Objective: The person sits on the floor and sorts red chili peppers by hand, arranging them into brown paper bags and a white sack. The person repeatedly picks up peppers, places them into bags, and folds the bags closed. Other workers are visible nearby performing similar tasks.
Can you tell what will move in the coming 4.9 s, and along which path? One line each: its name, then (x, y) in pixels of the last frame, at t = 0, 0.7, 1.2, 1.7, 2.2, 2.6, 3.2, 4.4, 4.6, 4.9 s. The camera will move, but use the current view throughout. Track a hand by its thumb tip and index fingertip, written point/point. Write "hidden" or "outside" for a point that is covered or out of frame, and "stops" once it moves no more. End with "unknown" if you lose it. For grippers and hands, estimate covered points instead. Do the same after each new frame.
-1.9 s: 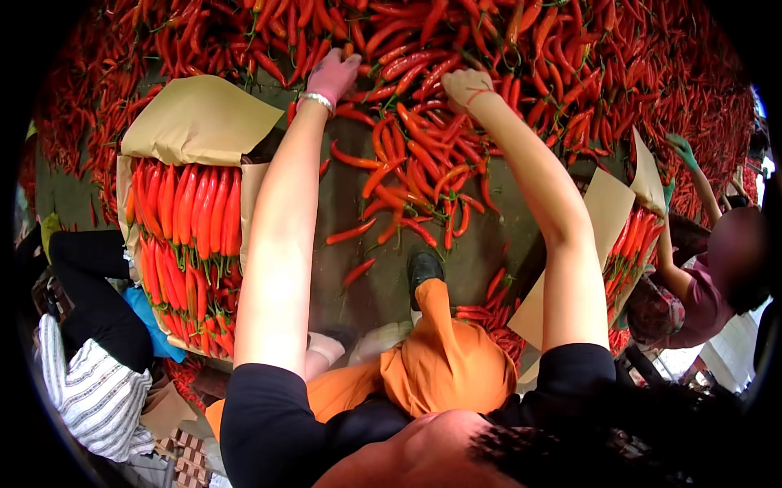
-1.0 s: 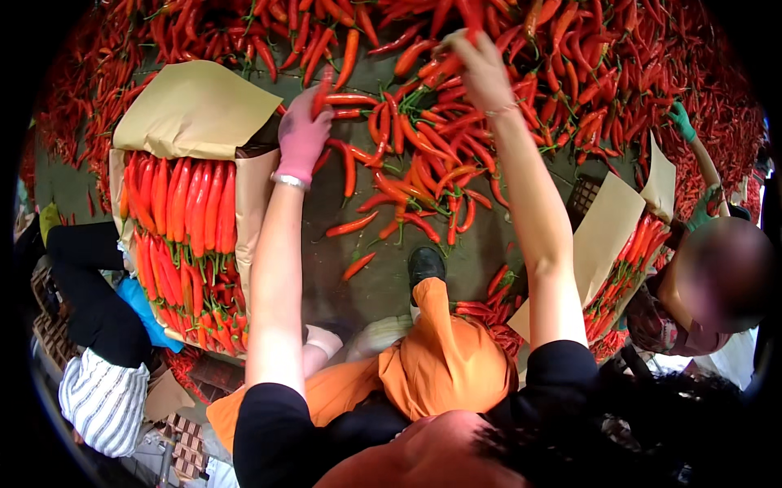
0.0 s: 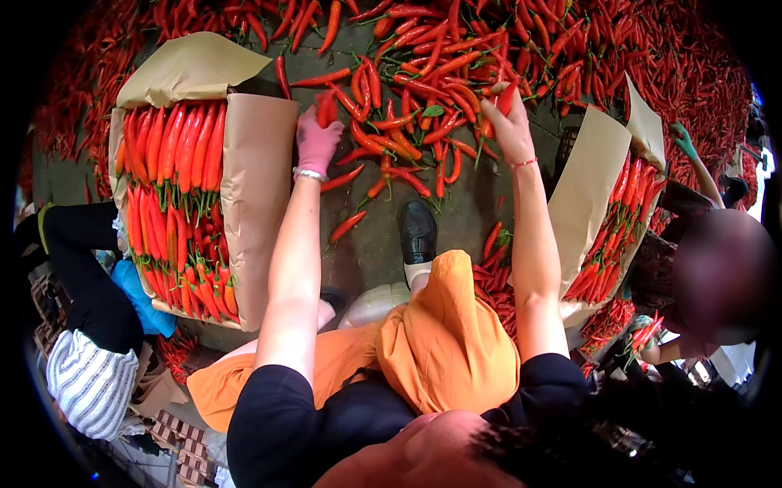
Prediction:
bunch of red chili peppers: (325, 107) (271, 152) (295, 172) (320, 148) (378, 135) (382, 128) (365, 180) (325, 159) (360, 98) (429, 27)
left hand: (337, 122)/(323, 117) (293, 159)/(279, 153) (311, 186)/(305, 177) (324, 165)/(311, 145) (385, 141)/(376, 126) (368, 140)/(367, 123) (376, 199)/(375, 172) (343, 166)/(335, 147) (379, 108)/(372, 90) (428, 46)/(413, 22)
right hand: (485, 104)/(490, 83) (363, 98)/(363, 94) (385, 145)/(385, 128) (419, 143)/(423, 126) (454, 74)/(457, 60) (457, 133)/(466, 122) (450, 69)/(445, 65) (424, 0)/outside (487, 85)/(474, 52) (450, 129)/(444, 112)

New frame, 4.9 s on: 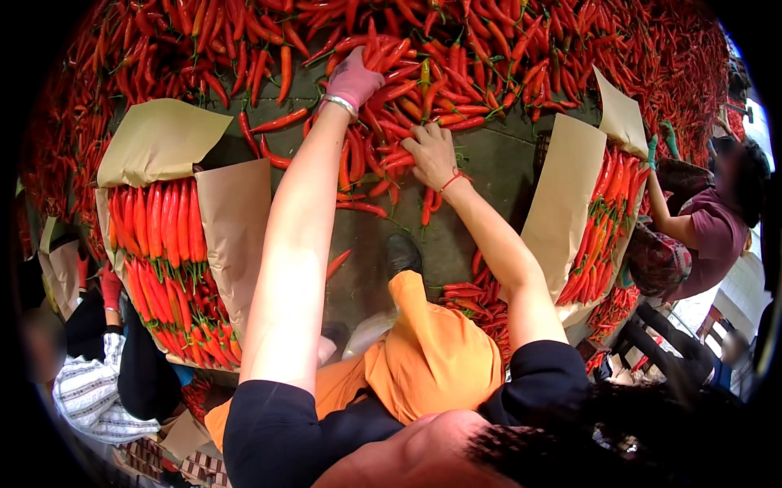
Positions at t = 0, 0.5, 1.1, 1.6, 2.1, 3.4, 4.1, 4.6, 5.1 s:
bunch of red chili peppers: (381, 56) (298, 120) (279, 182) (290, 201) (388, 154) (356, 245) (346, 264) (341, 268) (325, 235)
left hand: (383, 77)/(365, 53) (318, 125)/(307, 113) (290, 182)/(278, 167) (312, 201)/(299, 182) (407, 172)/(387, 160) (359, 249)/(345, 229) (345, 273)/(328, 255) (339, 273)/(331, 251) (320, 238)/(311, 210)
right hand: (419, 157)/(409, 142) (408, 79)/(401, 54) (389, 140)/(377, 112) (406, 119)/(382, 81) (413, 168)/(398, 142) (369, 254)/(357, 241) (350, 272)/(336, 258) (348, 277)/(330, 256) (331, 244)/(321, 225)

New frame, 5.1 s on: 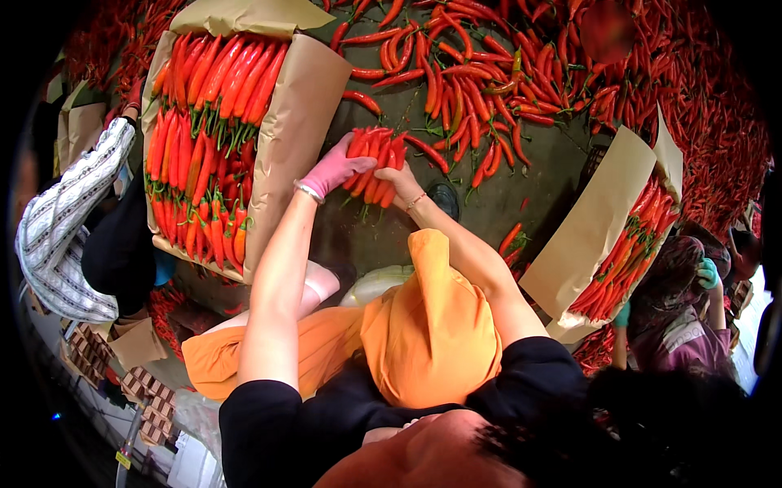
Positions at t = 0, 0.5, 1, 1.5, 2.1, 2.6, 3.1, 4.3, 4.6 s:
bunch of red chili peppers: (374, 162) (385, 200) (389, 248) (392, 252) (216, 161) (221, 158) (195, 178) stops
left hand: (373, 159)/(370, 134) (374, 183)/(385, 180) (384, 250)/(392, 233) (387, 236)/(403, 242) (218, 179)/(169, 130) (254, 196)/(201, 146) (244, 251)/(241, 251) (302, 240)/(322, 225) (274, 266)/(292, 256)
right hand: (378, 172)/(373, 152) (384, 190)/(384, 175) (391, 234)/(388, 239) (389, 244)/(385, 248) (231, 153)/(230, 145) (259, 192)/(249, 181) (260, 178)/(245, 178) (284, 131)/(281, 134) (255, 145)/(243, 142)

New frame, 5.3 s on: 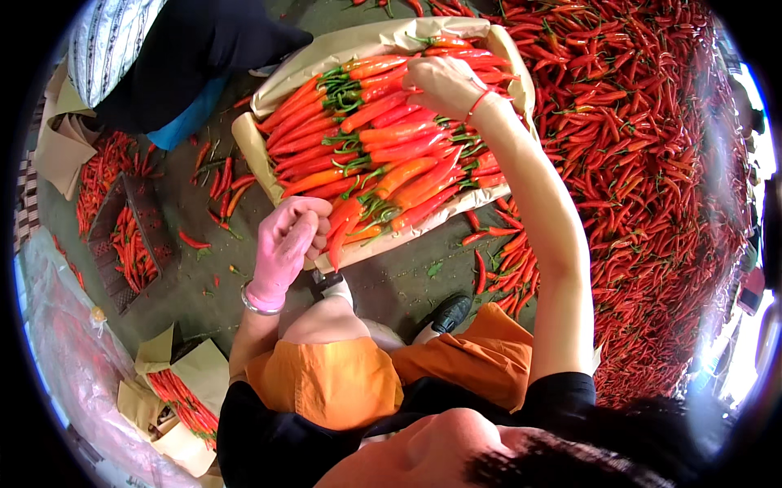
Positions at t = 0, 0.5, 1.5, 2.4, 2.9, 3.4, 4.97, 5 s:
long red chili pepper: hidden hidden hidden hidden hidden (396, 123) (370, 179) (371, 177)
left hand: (310, 212)/(324, 210) (340, 239)/(328, 212) (334, 237)/(323, 220) (330, 224)/(325, 214) (322, 209)/(317, 207) (311, 230)/(308, 224) (316, 239)/(312, 235) (317, 236)/(313, 233)
right hand: (412, 96)/(413, 85) (407, 127)/(401, 116) (500, 206)/(494, 190) (372, 179)/(371, 181) (368, 185)/(373, 184) (420, 182)/(433, 161) (413, 193)/(402, 172) (416, 193)/(405, 172)

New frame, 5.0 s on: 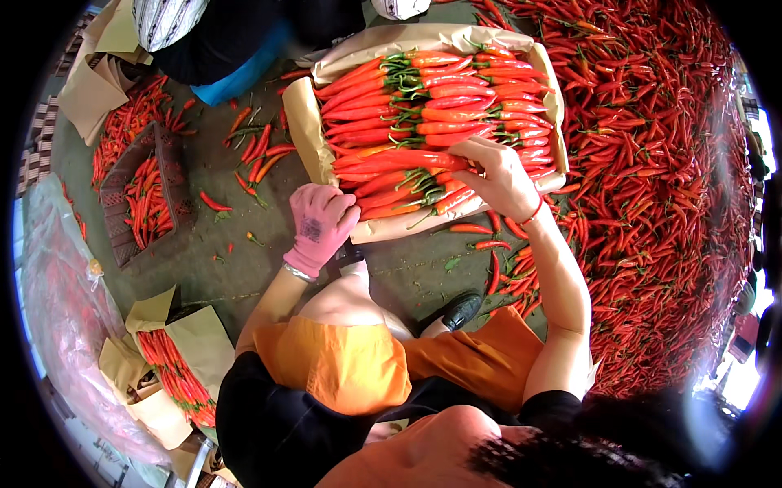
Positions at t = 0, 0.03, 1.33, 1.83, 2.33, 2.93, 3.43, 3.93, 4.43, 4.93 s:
paper-lined crate packed with chilies: (177, 360) (177, 360) (177, 360) (177, 360) (177, 360) (177, 360) (191, 364) (200, 346) (214, 412) (244, 468)
long red chili pepper: (415, 159) (417, 157) (387, 175) (387, 175) hidden hidden hidden hidden hidden hidden
left hand: (354, 208)/(352, 202) (355, 206)/(353, 200) (318, 190)/(317, 183) (329, 173)/(331, 151) (230, 284)/(229, 276) (251, 450)/(249, 445) (226, 411)/(228, 405) (232, 407)/(232, 401) (284, 474)/(280, 471) (301, 483)/(294, 476)
right hand: (459, 172)/(452, 151) (461, 172)/(455, 151) (458, 66)/(449, 54) (546, 277)/(546, 269) (376, 249)/(360, 238) (181, 268)/(177, 260) (140, 301)/(145, 296) (156, 278)/(161, 282) (139, 355)/(142, 359) (198, 448)/(200, 447)

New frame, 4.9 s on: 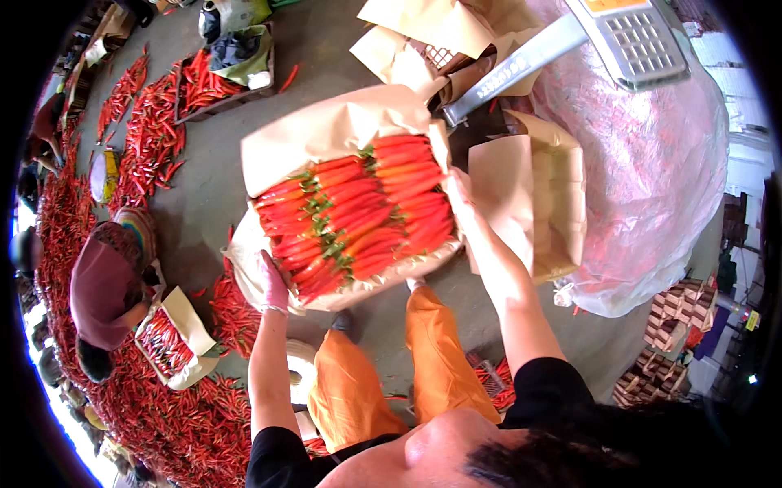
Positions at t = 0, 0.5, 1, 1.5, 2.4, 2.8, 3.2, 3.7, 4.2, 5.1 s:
empty crate lined with brown paper: (434, 43) (434, 43) (434, 43) (456, 51) (419, 21) stops
small handful of red chili peppers: hidden hidden hidden hidden (361, 196) (361, 214) (359, 217) (358, 225) (340, 156) (347, 159)
left hand: (263, 250)/(276, 261) (258, 297)/(259, 295) (316, 372)/(320, 379) (356, 405)/(361, 411) (397, 262)/(396, 253) (375, 234)/(374, 225) (392, 228)/(351, 223) (361, 225)/(352, 223) (337, 171)/(326, 162) (342, 171)/(330, 153)
right hand: (449, 171)/(443, 178) (448, 168)/(449, 176) (447, 194)/(448, 203) (440, 86)/(440, 87) (352, 170)/(344, 162) (369, 216)/(352, 207) (353, 222)/(340, 212) (291, 189)/(288, 186) (231, 176)/(235, 183) (292, 180)/(295, 185)

